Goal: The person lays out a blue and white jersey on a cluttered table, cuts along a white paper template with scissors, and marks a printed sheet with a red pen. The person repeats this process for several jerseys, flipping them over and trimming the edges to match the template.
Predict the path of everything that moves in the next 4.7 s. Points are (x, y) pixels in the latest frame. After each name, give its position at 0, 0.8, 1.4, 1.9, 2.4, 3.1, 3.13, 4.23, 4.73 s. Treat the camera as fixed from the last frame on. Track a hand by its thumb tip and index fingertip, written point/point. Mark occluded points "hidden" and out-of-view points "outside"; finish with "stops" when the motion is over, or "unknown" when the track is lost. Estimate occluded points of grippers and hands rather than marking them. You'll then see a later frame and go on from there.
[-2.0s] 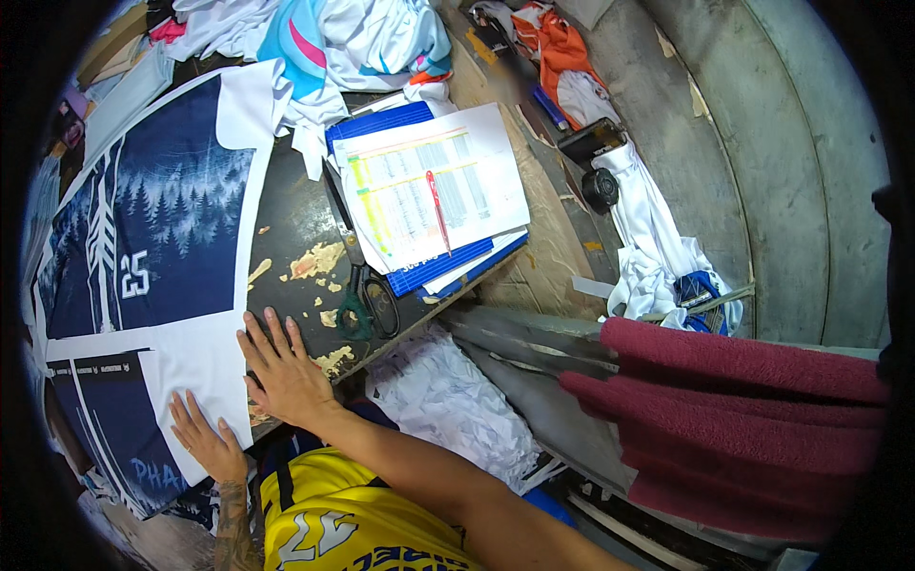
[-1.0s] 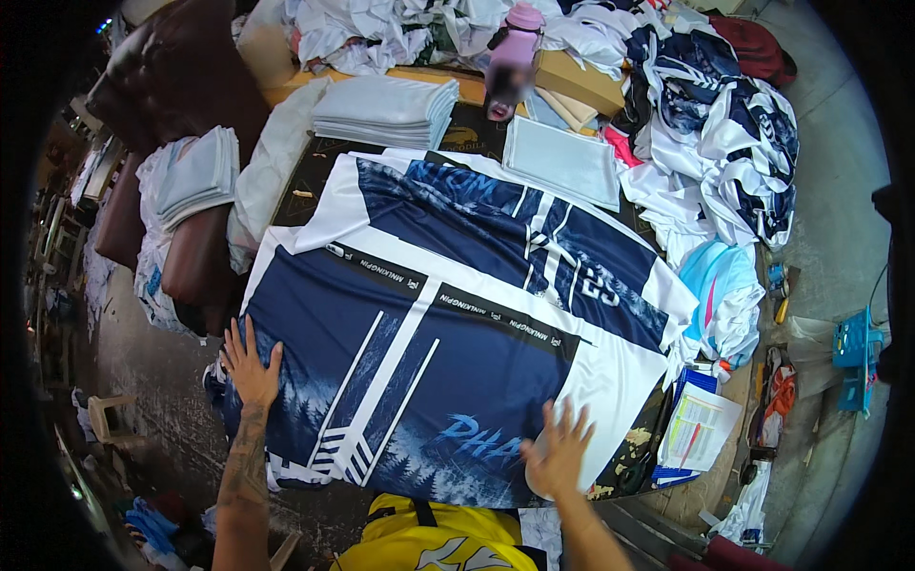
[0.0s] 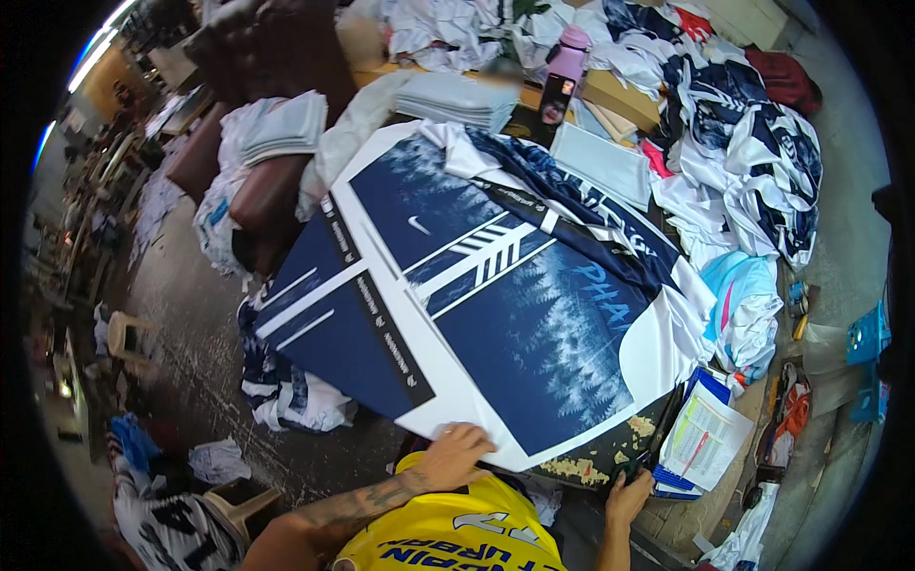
navy and white jersey fabric number 25: (500, 285) (516, 338) (508, 334) (485, 312) (480, 294) (491, 277) (487, 274) (554, 310) (652, 304)
navy and white jersey fabric number 24: hidden hidden hidden hidden hidden hidden hidden (331, 341) (369, 367)
large green-handled scissors: (648, 450) (554, 490) (541, 480) (504, 429) (459, 368) (399, 270) (392, 263) (649, 436) (653, 441)
left hand: (481, 465)/(487, 442) (494, 475)/(505, 467) (495, 480)/(506, 473) (498, 494)/(505, 484) (502, 484)/(514, 473) (512, 465)/(517, 480) (496, 458)/(499, 471) (425, 424)/(429, 422) (487, 399)/(488, 387)
right hand: (625, 478)/(641, 469) (552, 533)/(561, 509) (534, 513)/(555, 513) (495, 464)/(531, 470) (446, 392)/(480, 405) (379, 289)/(415, 309) (375, 280)/(412, 304) (620, 461)/(637, 460) (702, 290)/(710, 254)

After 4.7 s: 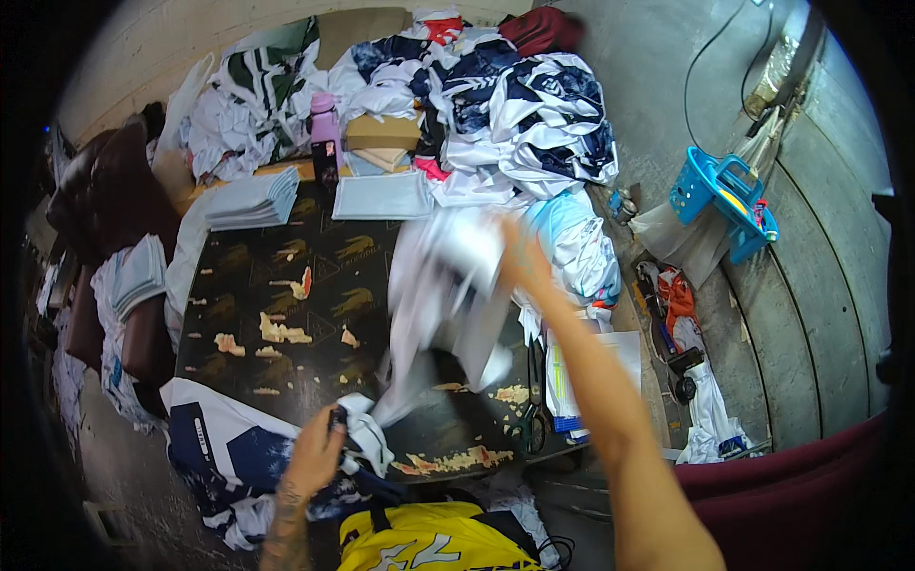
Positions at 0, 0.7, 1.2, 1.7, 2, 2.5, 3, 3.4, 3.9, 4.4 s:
navy and white jersey fabric number 24: (265, 450) (325, 372) (312, 407) (336, 347) (331, 354) (333, 356) (369, 345) stops
red pen: (593, 387) (593, 387) (593, 387) (593, 387) (593, 387) (591, 386) (589, 386) (588, 386) (600, 406) (593, 410)
left hand: (349, 433)/(348, 424) (224, 297)/(196, 268) (215, 415)/(191, 407) (224, 355)/(193, 337) (253, 283)/(232, 261) (207, 416)/(182, 408) (520, 440)/(525, 397) (536, 434)/(546, 403) (529, 442)/(545, 412) (531, 442)/(545, 412)
right hand: (491, 256)/(483, 224) (462, 250)/(474, 216) (388, 468)/(403, 433) (378, 455)/(396, 412) (430, 331)/(440, 293) (425, 465)/(433, 434) (583, 408)/(595, 409) (578, 412)/(589, 420) (572, 405)/(573, 399) (562, 410)/(562, 405)

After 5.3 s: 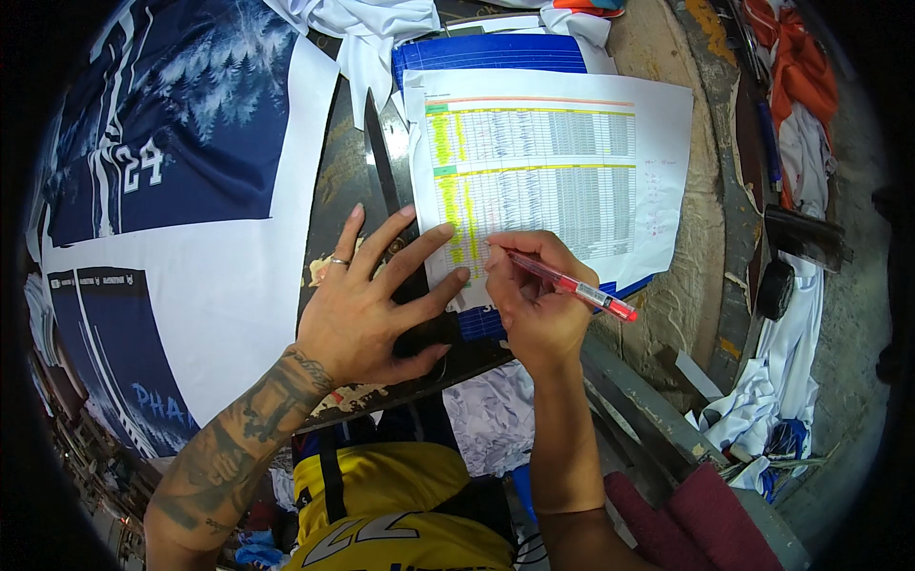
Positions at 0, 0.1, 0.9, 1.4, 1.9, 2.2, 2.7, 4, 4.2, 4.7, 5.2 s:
navy and white jersey fabric number 24: (164, 236) (164, 236) (164, 236) (164, 236) (181, 206) (212, 211) (177, 240) (151, 279) (166, 299) (167, 300) (156, 282)
large green-handled scissors: (387, 186) (387, 186) (387, 186) (387, 186) (387, 186) (387, 186) hidden (464, 388) (409, 362) (403, 369) (318, 359)
red pen: (566, 283) (571, 282) (552, 273) (609, 256) (514, 230) stops
left hand: (426, 347)/(461, 285) (427, 348)/(461, 284) (429, 342)/(457, 278) (451, 324)/(461, 252) (121, 357)/(103, 349) (111, 354)/(96, 348) (83, 270)/(66, 270) (293, 432)/(289, 427) (298, 439)/(295, 432) (301, 439)/(297, 431) (308, 453)/(299, 434)
right hand: (488, 260)/(492, 246) (490, 258)/(495, 243) (501, 242)/(507, 229) (578, 281)/(595, 304) (208, 374)/(205, 319) (233, 299)/(222, 228) (226, 306)/(230, 239) (456, 485)/(467, 426) (405, 475)/(419, 414) (361, 471)/(412, 436) (256, 455)/(314, 424)

